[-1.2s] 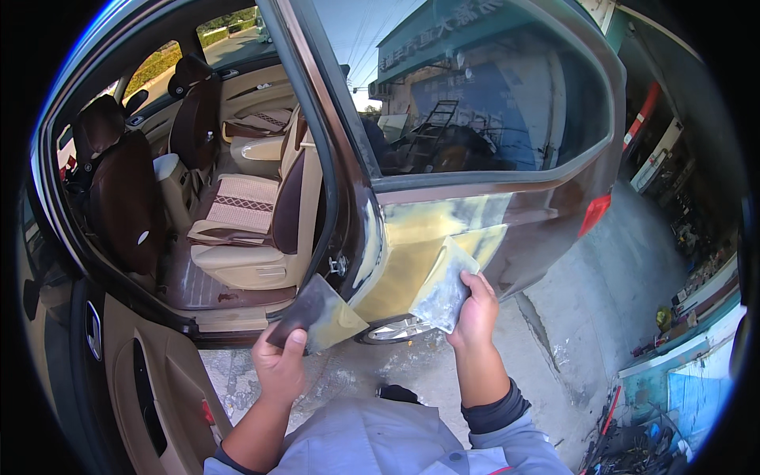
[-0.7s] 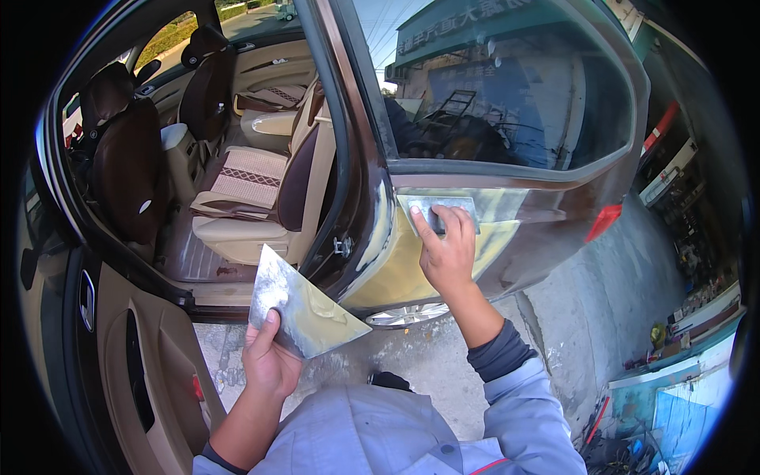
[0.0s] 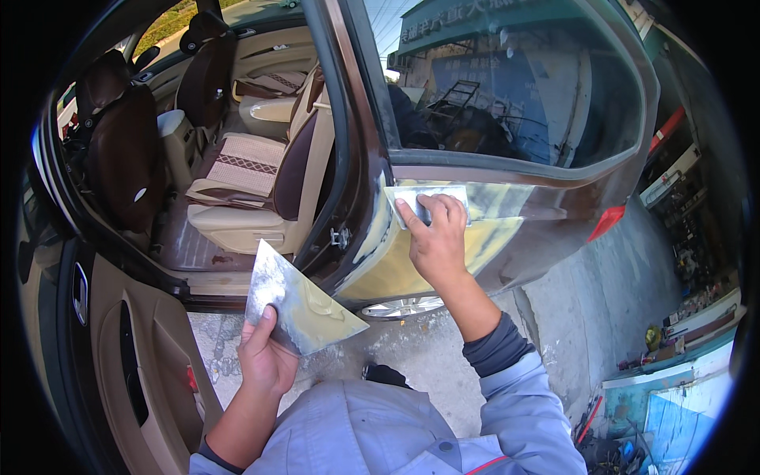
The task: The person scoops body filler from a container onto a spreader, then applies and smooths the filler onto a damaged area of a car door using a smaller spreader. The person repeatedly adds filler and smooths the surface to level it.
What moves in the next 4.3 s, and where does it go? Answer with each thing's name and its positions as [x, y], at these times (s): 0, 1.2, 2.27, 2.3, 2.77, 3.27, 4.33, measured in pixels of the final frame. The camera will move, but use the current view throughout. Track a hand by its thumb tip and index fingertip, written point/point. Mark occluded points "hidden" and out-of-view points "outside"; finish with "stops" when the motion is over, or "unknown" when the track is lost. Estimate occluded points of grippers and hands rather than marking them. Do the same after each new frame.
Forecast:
large metal spreader with filler: [296, 304] [298, 306] [301, 305] [302, 305] [303, 311] [308, 316] hidden
smaller metal filler spreader: [429, 204] [435, 199] [435, 221] [436, 222] [433, 234] [472, 222] [464, 206]
left hand: [266, 308]/[272, 288] [268, 309]/[273, 288] [270, 306]/[275, 288] [270, 307]/[276, 288] [273, 312]/[277, 294] [275, 316]/[282, 300] unknown
right hand: [421, 227]/[399, 202] [424, 218]/[407, 196] [430, 240]/[409, 218] [430, 240]/[409, 219] [429, 250]/[408, 231] [465, 239]/[452, 215] [460, 225]/[442, 201]

